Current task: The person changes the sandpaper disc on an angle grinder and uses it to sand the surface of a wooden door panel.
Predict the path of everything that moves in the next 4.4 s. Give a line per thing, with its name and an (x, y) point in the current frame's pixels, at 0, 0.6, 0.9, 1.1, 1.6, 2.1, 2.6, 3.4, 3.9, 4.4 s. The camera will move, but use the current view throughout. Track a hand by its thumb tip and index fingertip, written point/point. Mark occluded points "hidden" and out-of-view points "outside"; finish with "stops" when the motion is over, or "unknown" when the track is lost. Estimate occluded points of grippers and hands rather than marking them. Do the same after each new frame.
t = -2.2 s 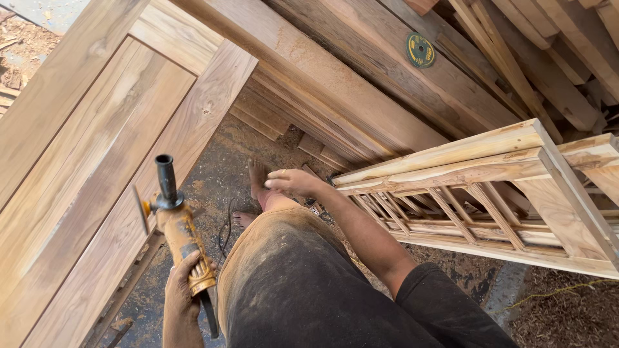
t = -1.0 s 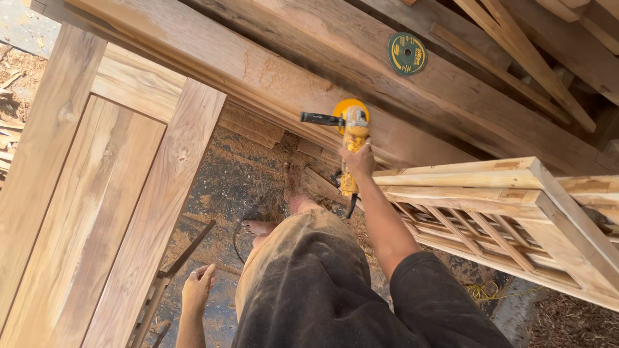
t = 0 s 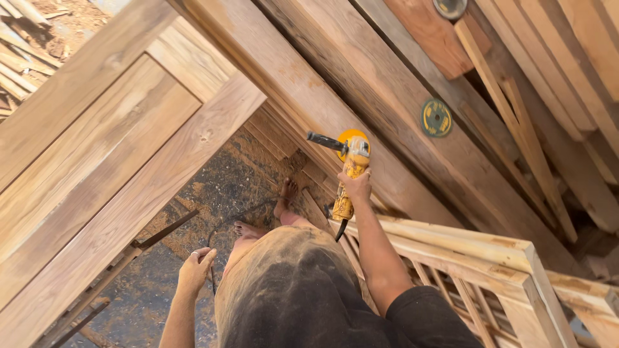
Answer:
yellow angle grinder: (351, 176) (216, 232) (186, 284) (183, 291) (205, 311) (225, 313) (216, 288) (199, 319) (195, 338) (206, 312)
worn gray sanding disc: hidden (178, 168) (121, 227) (118, 242) (157, 261) (193, 249) (163, 255) (124, 288) (132, 313) (159, 263)
metal lock nut: hidden (177, 169) (119, 227) (116, 242) (155, 260) (188, 256) (158, 261) hidden hidden (152, 272)
left hand: (214, 250)/(209, 249) (165, 233)/(166, 212) (143, 267)/(165, 230) (145, 258)/(164, 231) (170, 287)/(178, 263) (204, 295)/(203, 265) (186, 282)/(184, 266) (167, 312)/(161, 289) (150, 330)/(152, 292) (171, 307)/(166, 275)
right hand: (341, 172)/(369, 165) (219, 225)/(205, 213) (180, 276)/(154, 281) (175, 281)/(157, 304) (197, 208)/(177, 218) (174, 226)/(181, 229) (139, 244)/(138, 246) (121, 307)/(108, 265) (150, 328)/(102, 321) (101, 247)/(132, 246)

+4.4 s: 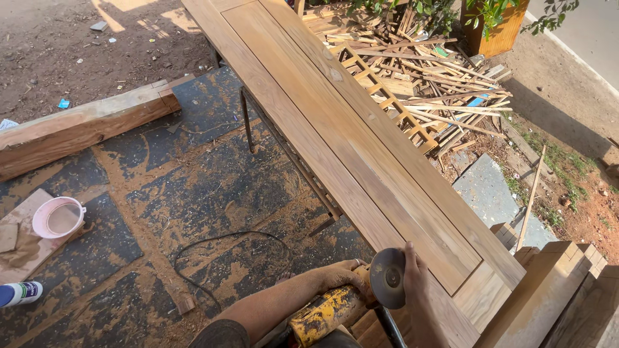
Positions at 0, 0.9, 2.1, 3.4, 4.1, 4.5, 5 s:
yellow angle grinder: (339, 305) (338, 309) (342, 311) (343, 318) (344, 314) (341, 311) (348, 313)
worn gray sanding disc: (390, 277) (394, 288) (398, 284) (401, 296) (398, 292) (391, 289) (401, 299)
metal lock nut: (393, 277) (396, 289) (400, 288) (411, 297) (412, 296) (412, 297) (447, 316)
left hand: (366, 288)/(372, 276) (371, 295)/(374, 281) (371, 297)/(377, 285) (378, 305)/(384, 289) (379, 305)/(385, 292) (369, 300)/(376, 293) (375, 309)/(384, 298)
right hand: (411, 244)/(393, 252) (404, 281)/(389, 280) (398, 297)/(392, 294) (408, 307)/(416, 294) (404, 304)/(407, 284) (409, 303)/(409, 288) (448, 303)/(442, 306)

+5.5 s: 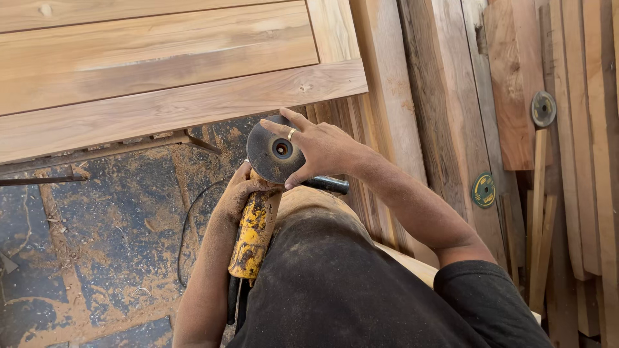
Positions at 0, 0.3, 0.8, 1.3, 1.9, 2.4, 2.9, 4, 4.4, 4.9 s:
yellow angle grinder: (259, 215) (261, 213) (272, 195) (298, 177) (299, 180) (293, 178) (298, 178) (282, 196) (278, 199) (277, 200)
worn gray sanding disc: (279, 149) (321, 112) (420, 187) (420, 195) stops
purple sanding disc with green printed back: (484, 190) (484, 190) (484, 190) (484, 190) (485, 189) (565, 148) (470, 146) (331, 110) (373, 83) (304, 133)
left hand: (271, 181)/(271, 162) (271, 182)/(275, 164) (285, 161)/(287, 149) (315, 133)/(314, 122) (307, 144)/(307, 134) (302, 145)/(302, 136) (304, 144)/(307, 135) (295, 159)/(296, 137) stops
right hand: (288, 197)/(264, 120) (320, 156)/(332, 87) (402, 185)/(432, 184) (448, 185)/(465, 192) (462, 199)/(491, 187) (569, 167)/(558, 171) (477, 157)/(469, 165) (364, 105)/(365, 122) (392, 98)/(392, 113) (331, 130)/(334, 146)

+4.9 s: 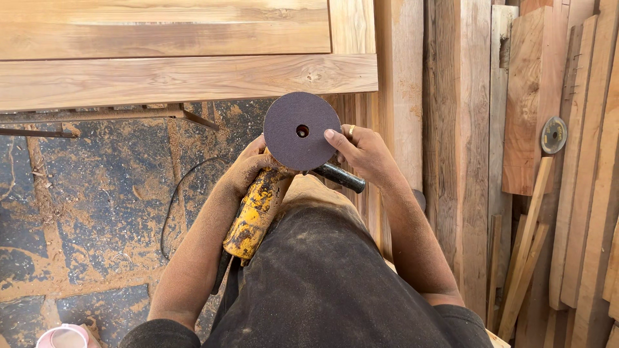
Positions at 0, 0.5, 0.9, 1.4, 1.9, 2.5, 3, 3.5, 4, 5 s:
purple sanding disc with green printed back: (302, 131) (315, 105) (310, 114) (310, 118) (350, 108) (343, 116) (343, 115) (343, 115) (344, 116) hidden
left hand: (283, 160)/(291, 132) (286, 161)/(290, 139) (285, 162)/(291, 141) (287, 155)/(293, 137) (289, 163)/(296, 138) stops
right hand: (330, 133)/(332, 149) (344, 117)/(347, 136) (338, 125)/(339, 140) (338, 124)/(338, 139) (372, 119)/(371, 134) (340, 140)/(343, 128) (343, 134)/(342, 126) (340, 137)/(346, 134) (349, 136)/(347, 130) (303, 160)/(308, 151)

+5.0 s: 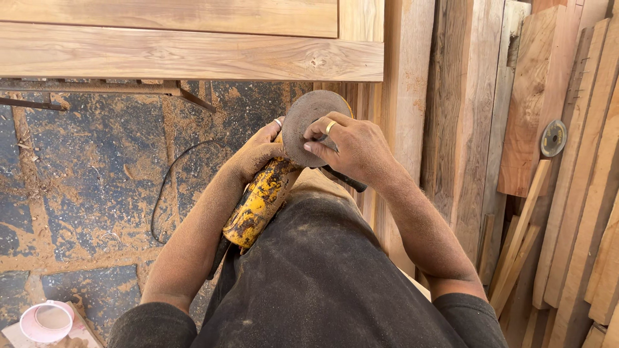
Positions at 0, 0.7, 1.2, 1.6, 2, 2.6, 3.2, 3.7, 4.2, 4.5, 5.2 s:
yellow angle grinder: (271, 188) (273, 190) (271, 193) (261, 182) (266, 182) (270, 184) (291, 192) (283, 196) (283, 196) (284, 194) (279, 191)
purple sanding disc with green printed back: hidden hidden hidden (336, 132) (343, 137) (347, 141) hidden hidden hidden hidden (365, 133)
left hand: (294, 152)/(302, 123) (295, 151)/(302, 127) (294, 155)/(303, 138) (271, 151)/(279, 132) (285, 147)/(283, 131) (288, 152)/(290, 140) (322, 163)/(327, 140) (315, 166)/(320, 139) (314, 164)/(321, 138) (314, 163)/(321, 136) (306, 154)/(314, 133)
right hand: (305, 147)/(311, 138) (304, 134)/(312, 137) (383, 113)/(380, 121) (513, 201)/(507, 201) (478, 223)/(472, 230) (475, 214)/(472, 216) (356, 164)/(356, 154) (330, 152)/(333, 148) (336, 147)/(337, 148) (360, 136)/(355, 138) (420, 124)/(414, 130)

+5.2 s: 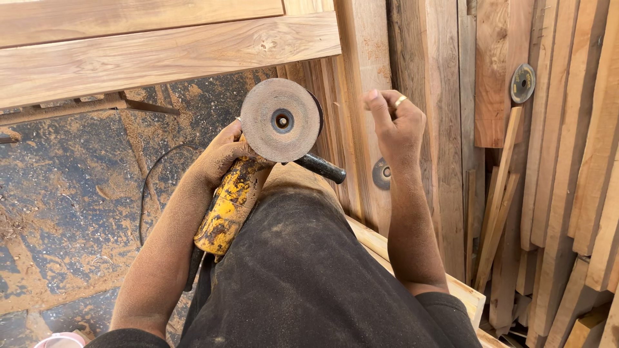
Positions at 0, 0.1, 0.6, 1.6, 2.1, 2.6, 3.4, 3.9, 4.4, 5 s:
purple sanding disc with green printed back: (319, 114) (319, 112) (359, 80) (281, 122) (279, 122) (277, 120) (270, 122) (271, 124) (271, 128) (282, 130)
metal lock nut: hidden hidden hidden hidden (355, 132) (313, 118) (271, 122) (272, 124) (272, 129) (280, 132)
left hand: (259, 148)/(267, 123) (259, 147)/(266, 123) (260, 148)/(264, 123) (258, 152)/(265, 122) (255, 156)/(262, 117) (254, 150)/(259, 118) (252, 152)/(257, 119) (253, 157)/(256, 122) (252, 156)/(254, 125) (259, 159)/(258, 128)
right hand: (373, 95)/(369, 102) (364, 102)/(366, 103) (375, 103)/(378, 101) (316, 128)/(322, 103) (358, 120)/(350, 114) (314, 127)/(313, 111) (278, 136)/(275, 118) (278, 134)/(273, 114) (275, 142)/(267, 118) (282, 132)/(263, 65)

